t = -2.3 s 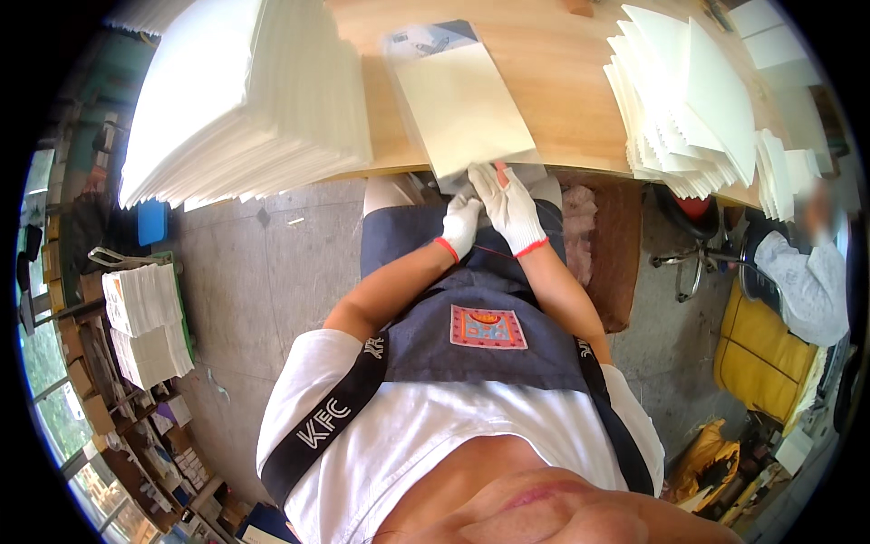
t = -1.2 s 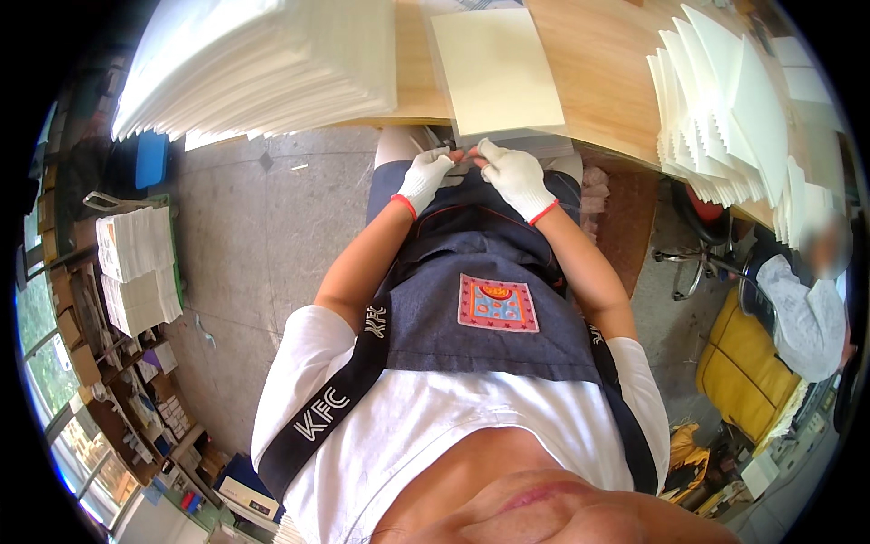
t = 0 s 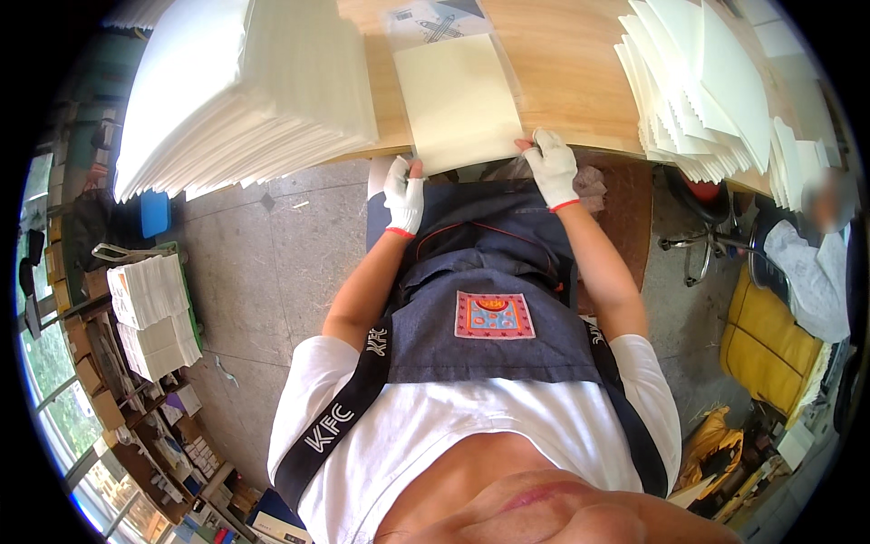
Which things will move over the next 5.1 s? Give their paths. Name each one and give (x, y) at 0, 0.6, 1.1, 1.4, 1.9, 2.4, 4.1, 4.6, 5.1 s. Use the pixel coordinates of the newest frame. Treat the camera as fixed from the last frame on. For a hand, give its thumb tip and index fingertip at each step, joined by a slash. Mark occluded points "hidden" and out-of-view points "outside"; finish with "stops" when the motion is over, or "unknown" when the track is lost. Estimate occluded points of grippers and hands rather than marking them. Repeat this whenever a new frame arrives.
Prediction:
cream paper booklet: (459, 102) (450, 83) (205, 84) (177, 63) stops
clear printed plastic sleeve: (459, 102) (450, 83) (205, 84) (177, 63) stops
cream paper booklet: (734, 82) (734, 82) (734, 82) (734, 82) (734, 82) (738, 82) (527, 145) stops
clear printed plastic sleeve: (438, 27) (438, 27) (438, 27) (438, 27) (438, 27) (452, 51) stops
left hand: (422, 166)/(419, 171) (434, 132)/(423, 130) (122, 190)/(128, 172) (143, 177)/(140, 161) (374, 189)/(380, 180) (441, 113)/(442, 94) (424, 106)/(434, 95) (424, 103)/(439, 92) (429, 110)/(447, 93)
right hand: (522, 146)/(533, 147) (523, 147)/(507, 158) (370, 25)/(379, 56) (301, 2)/(330, 44) (739, 122)/(719, 110) (714, 88)/(718, 76) (586, 186)/(581, 174) (590, 189)/(579, 177) (583, 186)/(578, 174)

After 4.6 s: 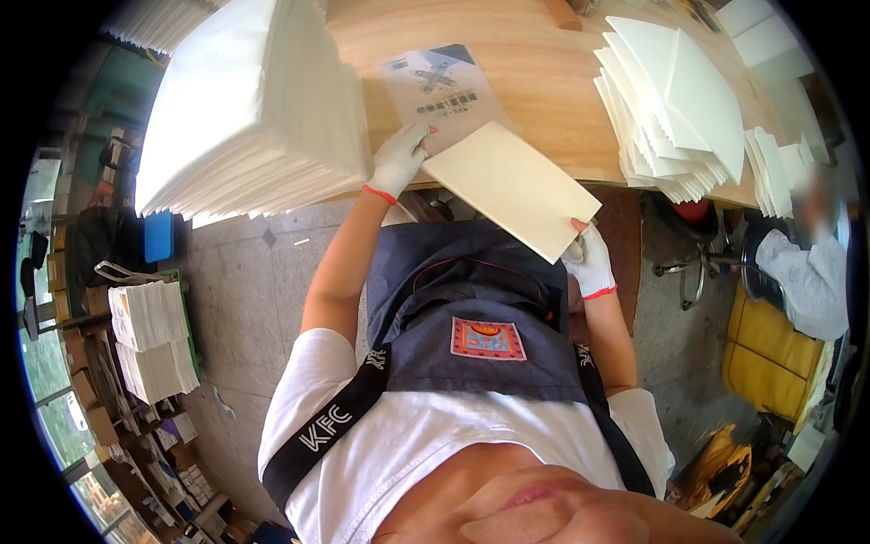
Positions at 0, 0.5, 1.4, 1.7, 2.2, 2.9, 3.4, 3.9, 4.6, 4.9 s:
cream paper booklet: (513, 186) (516, 181) (454, 133) (451, 134) (451, 130) (447, 135) (443, 146) (423, 110) (201, 91) (201, 91)
clear printed plastic sleeve: (443, 98) (441, 94) (454, 133) (451, 138) (452, 137) (448, 143) (442, 146) (422, 111) (201, 91) (201, 91)
left hand: (417, 144)/(431, 134) (422, 152)/(438, 135) (474, 216)/(480, 212) (435, 208)/(438, 199) (426, 216)/(434, 218) (423, 212)/(423, 206) (405, 197)/(404, 203) (371, 194)/(360, 188) (242, 248)/(240, 238) (400, 229)/(404, 218)
right hand: (574, 220)/(565, 209) (568, 218)/(563, 207) (504, 190)/(489, 183) (488, 207)/(474, 207) (441, 219)/(444, 210) (539, 206)/(535, 181) (512, 173)/(523, 175) (498, 162)/(490, 172) (589, 113)/(565, 128) (736, 182)/(718, 173)

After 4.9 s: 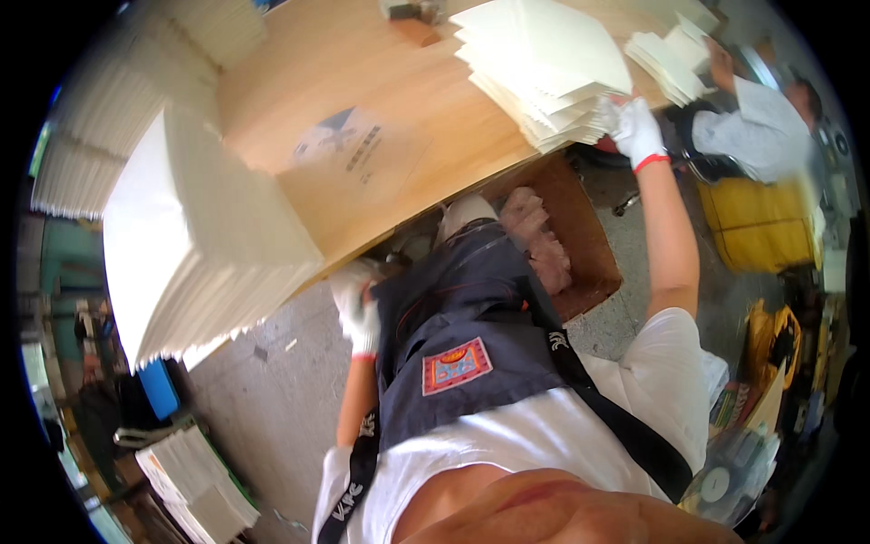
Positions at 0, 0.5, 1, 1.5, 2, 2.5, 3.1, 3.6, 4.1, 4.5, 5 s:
cream paper booklet: (571, 48) (596, 47) (452, 215) (446, 186) (437, 210) (403, 191) (387, 179) (384, 177) (388, 185) (384, 184) (384, 191)
clear printed plastic sleeve: (353, 152) (357, 151) (362, 153) (361, 147) (387, 178) (391, 176) (390, 184) (388, 183) (393, 191) (385, 187) (384, 191)
left hand: (367, 291)/(365, 280) (387, 191)/(380, 177) (360, 208)/(362, 199) (369, 203)/(370, 192) (442, 226)/(436, 213) (407, 236)/(410, 234) (397, 256)/(397, 248) (389, 257)/(399, 258) (382, 270)/(379, 266) (383, 260)/(378, 261) (364, 247)/(364, 247)
right hand: (636, 95)/(617, 97) (639, 99)/(635, 94) (518, 195)/(507, 193) (505, 200)/(498, 196) (502, 228)/(492, 221) (451, 219)/(446, 215) (418, 237)/(404, 226) (403, 256)/(401, 248) (562, 227)/(564, 223) (457, 214)/(451, 205) (457, 190)/(463, 203)

